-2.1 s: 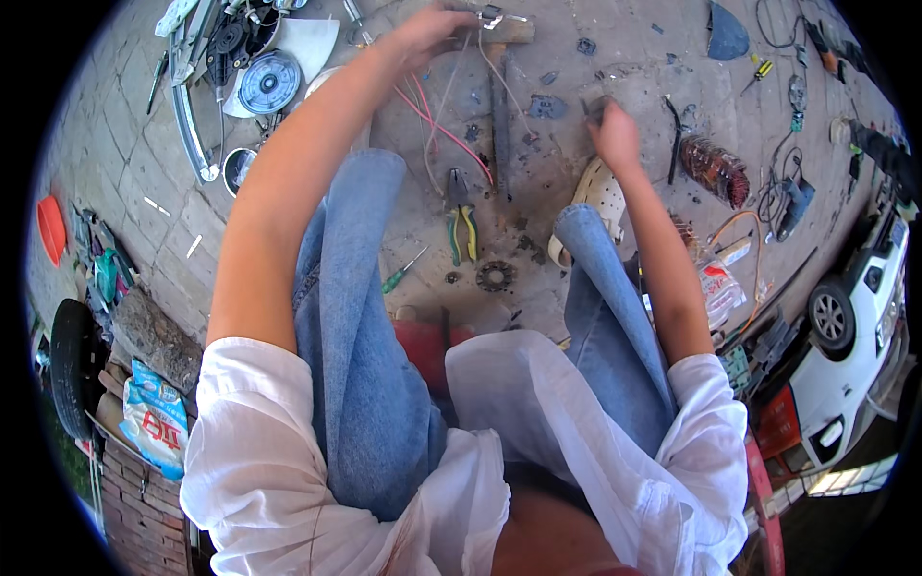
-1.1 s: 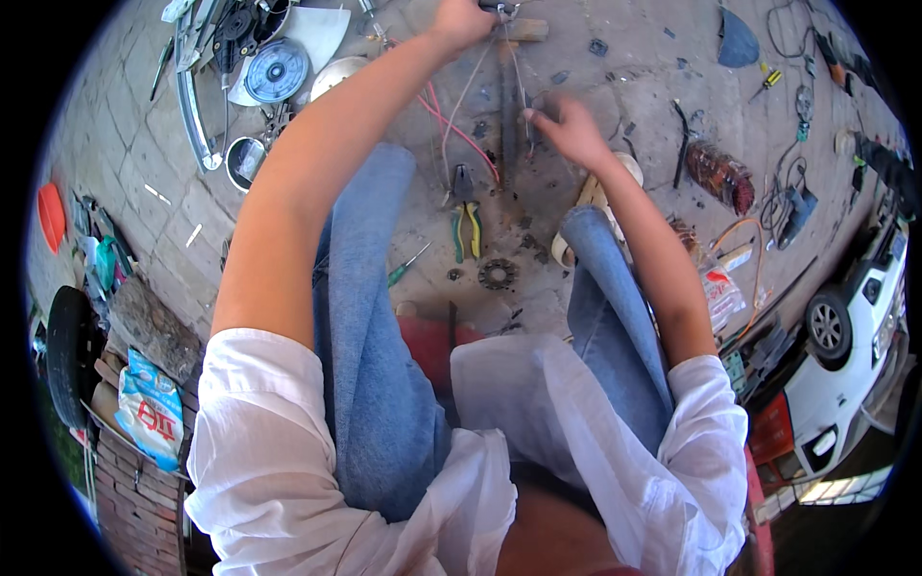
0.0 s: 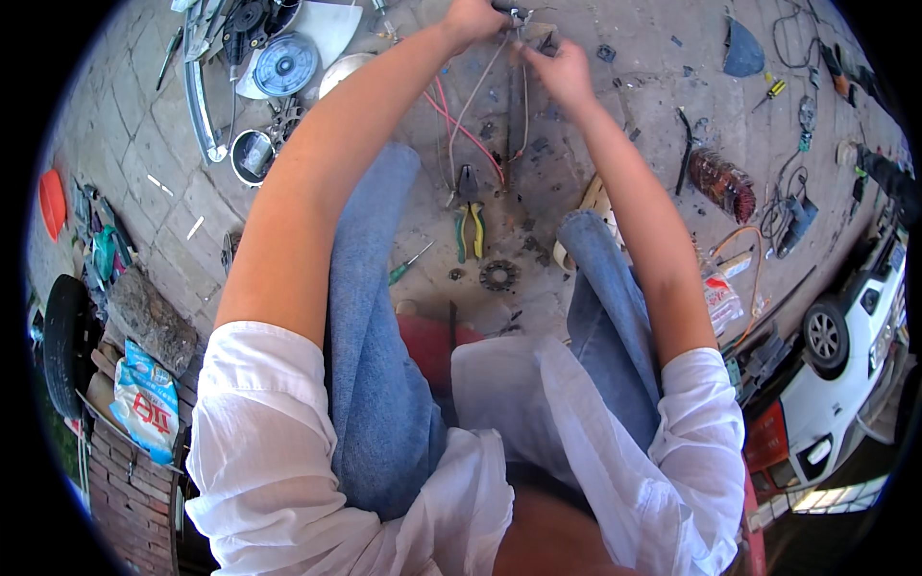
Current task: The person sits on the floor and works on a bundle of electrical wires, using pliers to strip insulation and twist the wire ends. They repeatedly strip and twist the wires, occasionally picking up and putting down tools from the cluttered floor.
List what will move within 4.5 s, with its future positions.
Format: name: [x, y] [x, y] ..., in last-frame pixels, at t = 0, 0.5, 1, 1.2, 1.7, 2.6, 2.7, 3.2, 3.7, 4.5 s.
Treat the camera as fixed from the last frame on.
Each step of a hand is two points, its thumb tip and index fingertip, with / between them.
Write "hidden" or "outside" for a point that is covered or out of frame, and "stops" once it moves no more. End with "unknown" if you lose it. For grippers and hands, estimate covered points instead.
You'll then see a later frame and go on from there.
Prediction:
right hand: [514, 48]/[525, 50] [515, 46]/[524, 61] [530, 48]/[538, 56] [536, 45]/[542, 49] [532, 43]/[542, 34] [518, 45]/[539, 45] [518, 47]/[540, 47] [510, 61]/[531, 59] [523, 40]/[539, 34] [521, 37]/[545, 36]

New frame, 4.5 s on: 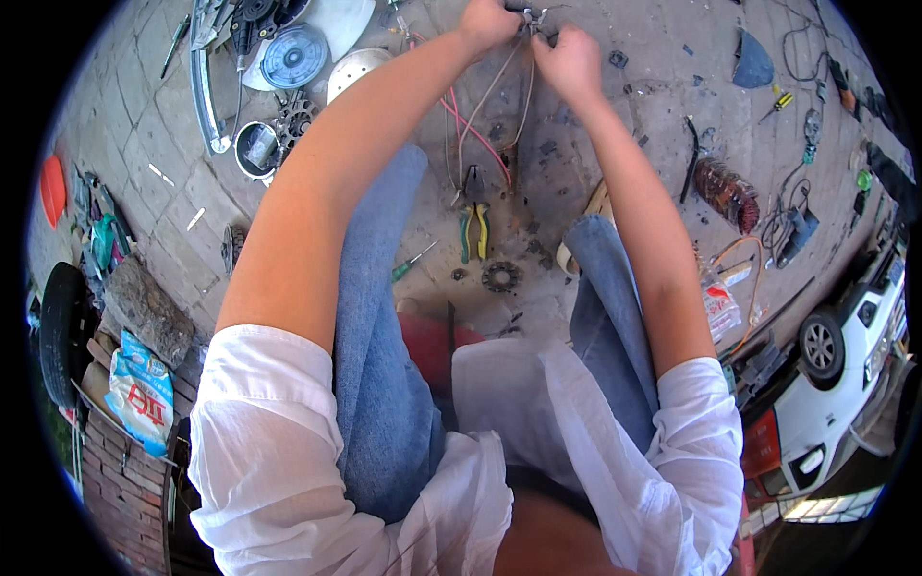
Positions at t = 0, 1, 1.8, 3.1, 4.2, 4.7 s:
metal terminal with two beige wires: [529, 27] [528, 28] [526, 26] [530, 49] [544, 53] [543, 63]
left hand: [523, 17]/[524, 15] [520, 19]/[523, 15] [524, 20]/[531, 20] [516, 36]/[525, 31] [540, 68]/[529, 34] [537, 84]/[527, 65]
right hand: [533, 39]/[556, 39] [528, 40]/[553, 41] [575, 61]/[594, 57] [546, 55]/[540, 48] [549, 62]/[541, 59] [550, 65]/[544, 65]

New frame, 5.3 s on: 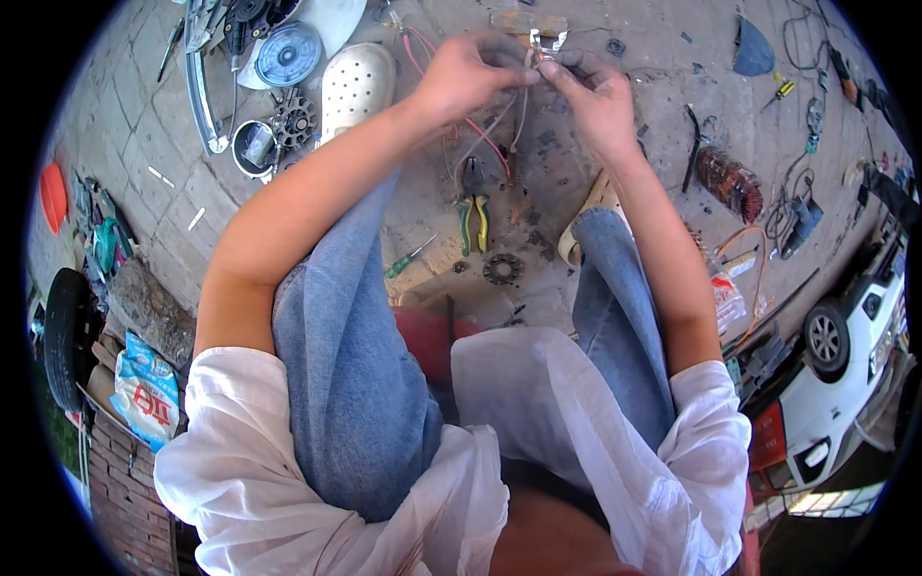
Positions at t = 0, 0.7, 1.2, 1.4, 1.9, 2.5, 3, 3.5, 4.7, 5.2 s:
metal terminal with two beige wires: [537, 55] [537, 58] [537, 58] [535, 59] [534, 59] [536, 54] [546, 61] [545, 60] [519, 46] [546, 71]
right hand: [545, 67]/[544, 59] [542, 69]/[542, 62] [547, 66]/[552, 66] [556, 73]/[570, 64] [554, 80]/[557, 65] [551, 81]/[562, 68] [557, 73]/[557, 67] [564, 80]/[579, 65] [544, 136]/[541, 112] [555, 86]/[552, 74]

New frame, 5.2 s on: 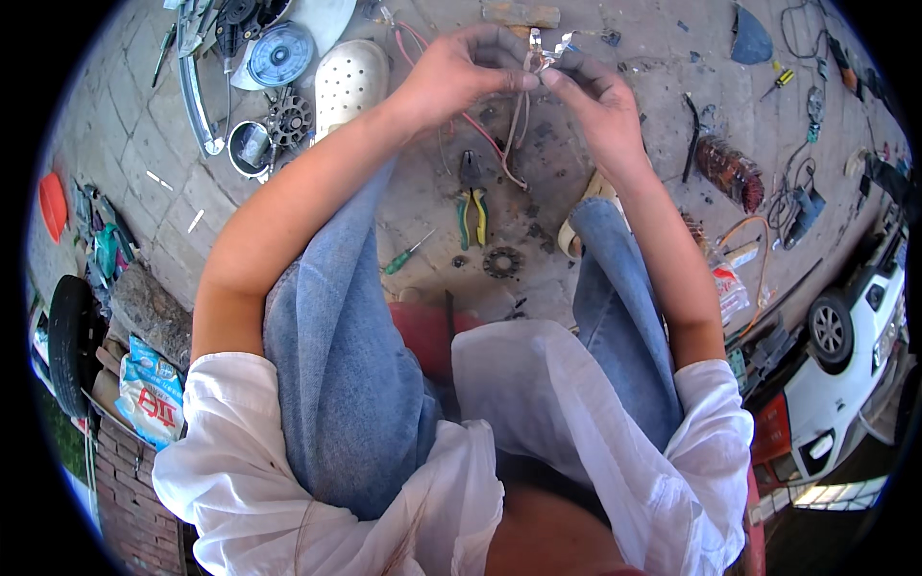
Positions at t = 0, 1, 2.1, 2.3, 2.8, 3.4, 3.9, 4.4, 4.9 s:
metal terminal with two beige wires: [539, 62] [529, 76] [529, 76] [539, 71] [538, 77] [532, 76] [527, 73] [531, 78] [539, 81]
left hand: [535, 81]/[528, 63] [525, 94]/[524, 73] [527, 66]/[535, 56] [532, 64]/[534, 56] [535, 76]/[535, 68] [524, 71]/[531, 56] [521, 75]/[541, 44] [523, 75]/[529, 50] [525, 79]/[531, 43]
right hand: [548, 76]/[545, 64] [546, 81]/[532, 85] [547, 75]/[530, 75] [553, 75]/[534, 74] [548, 85]/[530, 81] [528, 95]/[521, 86] [532, 95]/[528, 97] [548, 80]/[522, 85] [549, 79]/[525, 86]

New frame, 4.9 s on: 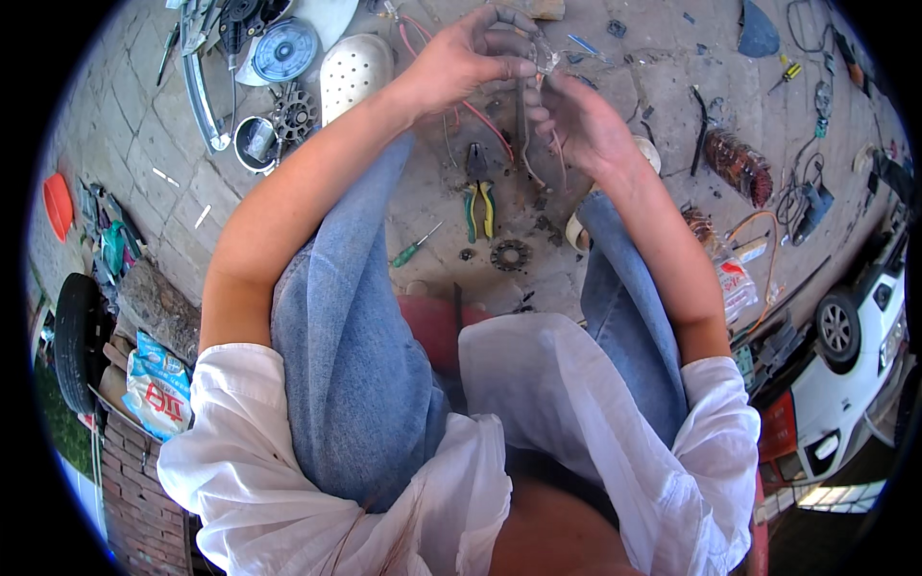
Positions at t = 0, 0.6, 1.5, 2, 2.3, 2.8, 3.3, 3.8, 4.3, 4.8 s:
metal terminal with two beige wires: [543, 72] [483, 9] [520, 1] [515, 1] [514, 3] [518, 3] stops
thin metal blade: [583, 46] [583, 46] [583, 46] [582, 42] [581, 38] [584, 39] [528, 43] [533, 60] [532, 38] [531, 17]
left hand: [529, 70]/[535, 34] [473, 6]/outside outside outside outside outside outside [518, 3]/outside [521, 4]/outside outside
right hand: [554, 70]/[529, 77] [539, 58]/[531, 64] [537, 70]/[534, 59] [582, 52]/[597, 46] [587, 51]/[604, 43] [589, 50]/[605, 49] [534, 35]/[532, 36] [533, 49]/[537, 50] [505, 51]/[519, 49] [533, 28]/[549, 20]

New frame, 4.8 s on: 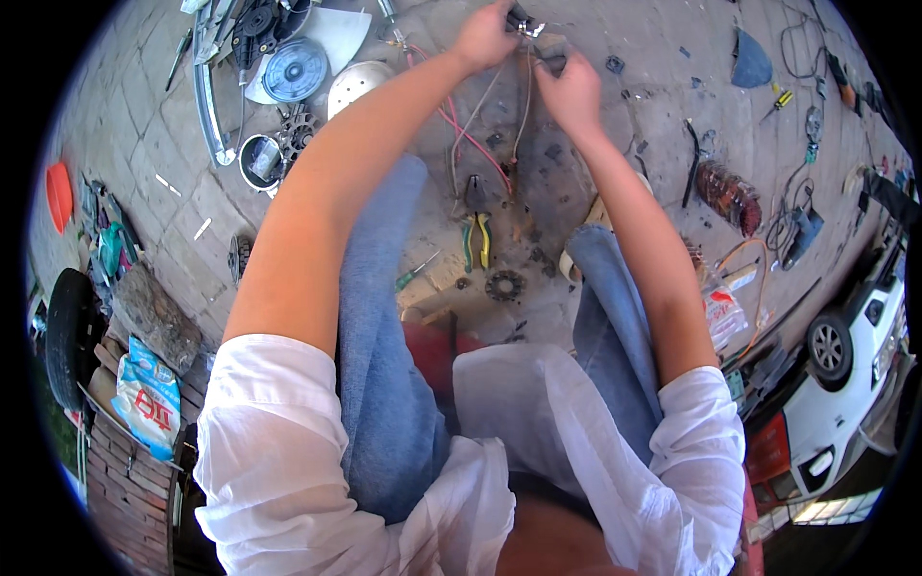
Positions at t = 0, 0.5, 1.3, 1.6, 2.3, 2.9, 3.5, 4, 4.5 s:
thin metal blade: [534, 53] [532, 50] [532, 48] [529, 52] [525, 60] [530, 85] [527, 44] stops
right hand: [535, 63]/[550, 55] [534, 61]/[545, 49] [532, 59]/[539, 46] [531, 62]/[540, 51] [526, 73]/[546, 73] [529, 94]/[541, 87] [528, 65]/[543, 55] [529, 61]/[538, 49] [534, 59]/[540, 46]

